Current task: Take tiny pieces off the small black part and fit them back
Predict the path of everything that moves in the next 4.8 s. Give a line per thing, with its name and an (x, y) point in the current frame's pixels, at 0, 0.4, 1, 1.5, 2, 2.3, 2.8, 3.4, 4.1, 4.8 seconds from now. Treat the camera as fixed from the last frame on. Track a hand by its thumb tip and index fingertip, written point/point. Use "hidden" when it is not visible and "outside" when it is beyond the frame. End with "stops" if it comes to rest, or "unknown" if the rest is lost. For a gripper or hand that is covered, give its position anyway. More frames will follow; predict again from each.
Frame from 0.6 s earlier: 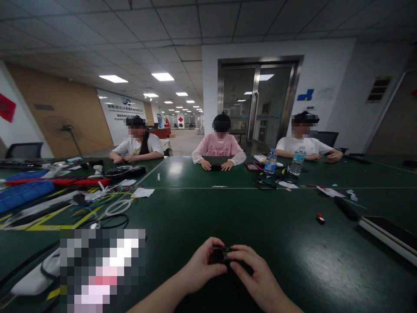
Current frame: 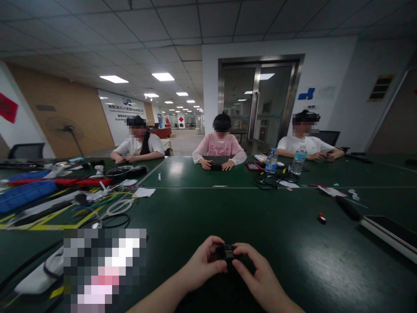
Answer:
left hand: (228, 267)/(224, 246) (227, 266)/(224, 246) (226, 266)/(224, 247) (228, 268)/(224, 243) (228, 268)/(225, 246) (227, 270)/(225, 244) (228, 268)/(225, 247) (226, 263)/(224, 243) (228, 251)/(222, 237) (231, 260)/(226, 241)
right hand: (235, 261)/(232, 256) (234, 261)/(231, 260) (235, 261)/(230, 252) (234, 263)/(228, 253) (233, 264)/(228, 254) (234, 263)/(228, 254) (233, 264)/(228, 252) (233, 261)/(228, 252) (230, 251)/(226, 245) (233, 256)/(229, 245)

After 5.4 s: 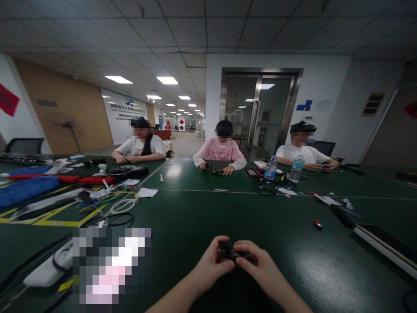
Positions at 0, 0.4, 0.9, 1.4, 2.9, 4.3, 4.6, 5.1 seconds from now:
tiny dark chip piece: (233, 253) (234, 253) (233, 252) (234, 253) (235, 251) (254, 233) (258, 231) (259, 232)
right hand: (236, 258)/(232, 250) (237, 259)/(232, 249) (237, 258)/(232, 248) (238, 258)/(233, 250) (238, 256)/(233, 248) (257, 238)/(256, 228) (263, 234)/(260, 225) (260, 237)/(260, 226)

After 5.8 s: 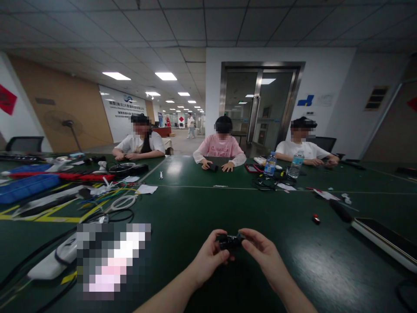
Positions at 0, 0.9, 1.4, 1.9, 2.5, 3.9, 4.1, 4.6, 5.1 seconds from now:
tiny dark chip piece: (240, 237) (231, 245) stops
left hand: (231, 253)/(227, 236) (232, 253)/(228, 238) (232, 256)/(227, 240) (232, 259)/(228, 241) (229, 258)/(227, 240) (230, 258)/(227, 240) (230, 258)/(227, 240) (233, 261)/(223, 230) (231, 255)/(225, 236)
right hand: (243, 241)/(240, 232) (236, 254)/(230, 246) (234, 261)/(228, 247) (234, 260)/(227, 244) (234, 261)/(227, 245) (235, 262)/(227, 245) (234, 261)/(227, 244) (235, 256)/(229, 237) (235, 254)/(228, 242)

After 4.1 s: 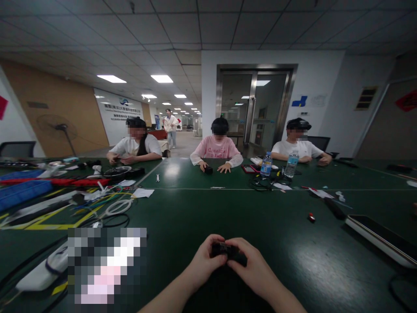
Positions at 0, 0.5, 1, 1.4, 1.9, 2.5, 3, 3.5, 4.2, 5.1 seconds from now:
left hand: (227, 260)/(224, 241) (230, 263)/(220, 231) (228, 256)/(222, 238) (229, 256)/(223, 239) (227, 252)/(223, 237) (226, 251)/(223, 237) (228, 254)/(223, 238) (228, 255)/(223, 238) (228, 254)/(222, 235) (227, 253)/(221, 234)
right hand: (231, 263)/(223, 246) (232, 257)/(226, 238) stops

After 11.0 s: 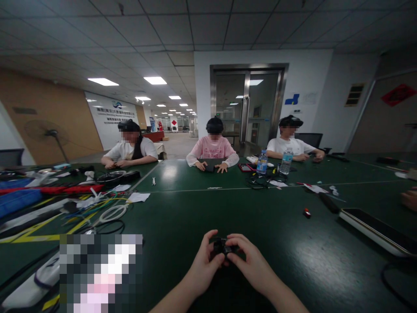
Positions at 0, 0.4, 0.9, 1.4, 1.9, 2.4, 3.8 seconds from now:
tiny dark chip piece: (227, 249) (227, 249) (234, 237) (240, 231) (238, 232) (229, 245) hidden
right hand: (232, 255)/(225, 248) (231, 255)/(225, 247) (235, 241)/(232, 233) (241, 233)/(239, 226) (239, 236)/(238, 228) (232, 250)/(227, 242) (229, 264)/(221, 253)

